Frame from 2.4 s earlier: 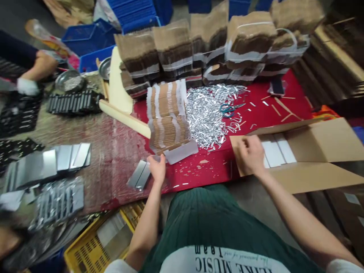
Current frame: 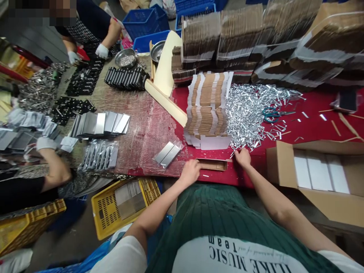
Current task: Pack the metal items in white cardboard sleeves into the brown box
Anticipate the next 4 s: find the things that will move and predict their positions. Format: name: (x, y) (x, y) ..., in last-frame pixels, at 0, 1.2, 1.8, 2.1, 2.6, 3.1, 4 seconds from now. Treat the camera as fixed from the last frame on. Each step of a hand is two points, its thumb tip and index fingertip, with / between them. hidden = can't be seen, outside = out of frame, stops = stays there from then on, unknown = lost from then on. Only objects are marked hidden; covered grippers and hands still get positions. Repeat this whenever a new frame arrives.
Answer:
white cardboard sleeve: (212, 165) (210, 168) (206, 165) (205, 166) (338, 171) (331, 170) (333, 176)
white cardboard sleeve: hidden hidden hidden hidden (210, 140) (211, 141) (213, 184)
metal plate in clear bag: (171, 155) (210, 167) hidden hidden hidden hidden hidden
left hand: (196, 168)/(200, 164) (200, 166)/(204, 161) (201, 170)/(201, 158) (201, 172)/(202, 160) (196, 134)/(189, 132) (197, 133)/(192, 135) (196, 167)/(198, 164)
right hand: (235, 152)/(238, 151) (220, 169)/(221, 165) (209, 170)/(215, 162) (210, 170)/(212, 160) (330, 170)/(328, 174) (322, 165)/(329, 171) (225, 181)/(226, 185)

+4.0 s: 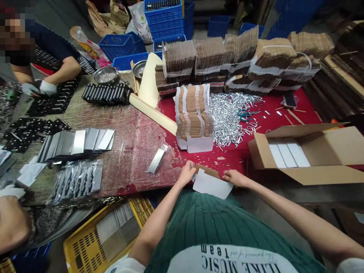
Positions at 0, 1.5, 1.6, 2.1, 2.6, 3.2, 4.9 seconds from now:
white cardboard sleeve: (212, 183) (208, 180) (198, 154) (199, 156) (209, 166) (205, 168) (311, 147)
metal plate in clear bag: (156, 160) (156, 160) (156, 160) (160, 155) (210, 167) hidden hidden
left hand: (193, 169)/(195, 166) (202, 178)/(201, 175) (198, 166)/(199, 166) (162, 161)/(156, 154) (206, 172)/(212, 165) (202, 172)/(200, 160) (182, 139)/(176, 141)
right hand: (222, 177)/(224, 180) (215, 162)/(219, 164) (222, 148)/(224, 149) (212, 156)/(214, 156) (220, 172)/(220, 168) (210, 173)/(212, 162) (304, 140)/(306, 146)

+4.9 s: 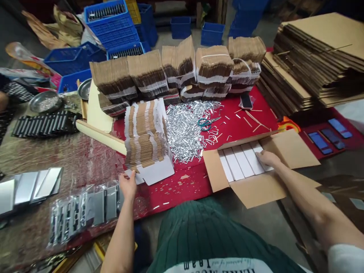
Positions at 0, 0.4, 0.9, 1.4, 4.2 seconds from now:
white cardboard sleeve: (155, 171) (134, 183) (149, 232) (156, 241) (157, 200)
metal plate in clear bag: (120, 199) (120, 199) (120, 199) (120, 199) (161, 200)
left hand: (133, 172)/(127, 175) (119, 176)/(114, 176) (131, 218)/(131, 214) (145, 232)/(149, 221) (160, 210)/(167, 202)
right hand: (257, 150)/(260, 155) (151, 186)/(149, 178) (151, 222)/(164, 211) (150, 227)/(155, 232) unknown

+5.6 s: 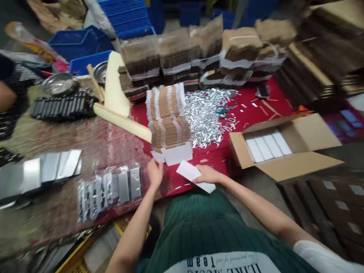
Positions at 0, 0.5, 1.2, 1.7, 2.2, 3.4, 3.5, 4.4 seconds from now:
white cardboard sleeve: (195, 176) (251, 148) (254, 151) stops
white cardboard sleeve: hidden (179, 156) (195, 186) (188, 201) (195, 192) (181, 173) (181, 176) (186, 176)
metal plate in clear bag: (135, 183) (135, 183) (135, 183) (135, 183) (135, 183) (186, 177) (188, 176) hidden
left hand: (163, 161)/(159, 157) (163, 153)/(159, 156) (182, 179)/(186, 169) (180, 198)/(184, 185) (186, 192)/(186, 188) (179, 183)/(184, 172) (185, 183)/(192, 175) (182, 186)/(179, 172)
right hand: (195, 180)/(196, 171) (248, 145)/(253, 148) (189, 179)/(193, 181) (196, 190)/(198, 197) unknown

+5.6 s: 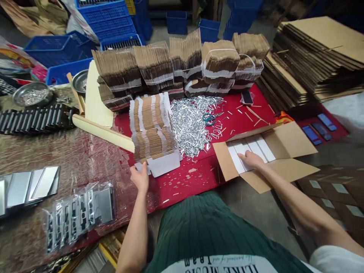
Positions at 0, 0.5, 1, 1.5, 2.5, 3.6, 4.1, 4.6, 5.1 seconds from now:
white cardboard sleeve: (162, 165) (177, 203) (176, 208) (178, 223) (177, 204) (176, 178) (172, 189) (174, 187) (172, 191)
metal plate in clear bag: (105, 206) (105, 206) (105, 206) (105, 206) (105, 206) (149, 192) (172, 189) hidden hidden
left hand: (144, 163)/(138, 167) (163, 198)/(166, 188) (154, 206)/(158, 197) (159, 221)/(165, 207) (168, 205)/(167, 200) (146, 205)/(143, 191) (158, 188)/(160, 184) (170, 197)/(167, 183) (164, 185)/(162, 178)
right hand: (238, 153)/(244, 154) (179, 198)/(182, 189) (197, 186)/(198, 188) (168, 222)/(176, 228) (185, 175)/(190, 178) (189, 178)/(191, 178) (185, 174)/(183, 178) (179, 193)/(179, 180) (174, 200)/(173, 189)

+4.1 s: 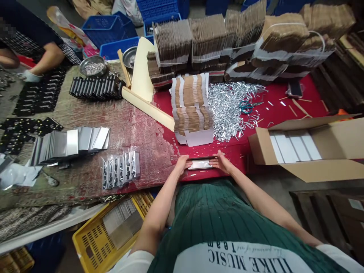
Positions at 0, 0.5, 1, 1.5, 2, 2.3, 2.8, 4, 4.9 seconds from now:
white cardboard sleeve: (201, 163) (202, 163) (201, 165) (311, 137) (298, 148) stops
white cardboard sleeve: hidden hidden hidden (197, 136) (207, 145) (212, 174) (208, 185) (199, 156) (203, 164)
metal plate in clear bag: (136, 165) (136, 165) (136, 165) (136, 165) (136, 165) (136, 165) (136, 165) (134, 164) (222, 168)
left hand: (189, 160)/(190, 157) (198, 170)/(196, 158) (194, 158)/(192, 152) (184, 133)/(178, 136) (191, 144)/(185, 143) (202, 170)/(202, 162) (201, 186)/(203, 170) (138, 166)/(133, 160) (209, 172)/(220, 165)
right hand: (217, 151)/(212, 156) (206, 168)/(207, 158) (204, 173)/(202, 163) (302, 141)/(315, 144) (244, 144)/(242, 138) (212, 168)/(215, 169) (218, 178)/(219, 181) (213, 149)/(215, 148) (213, 165)/(213, 165)

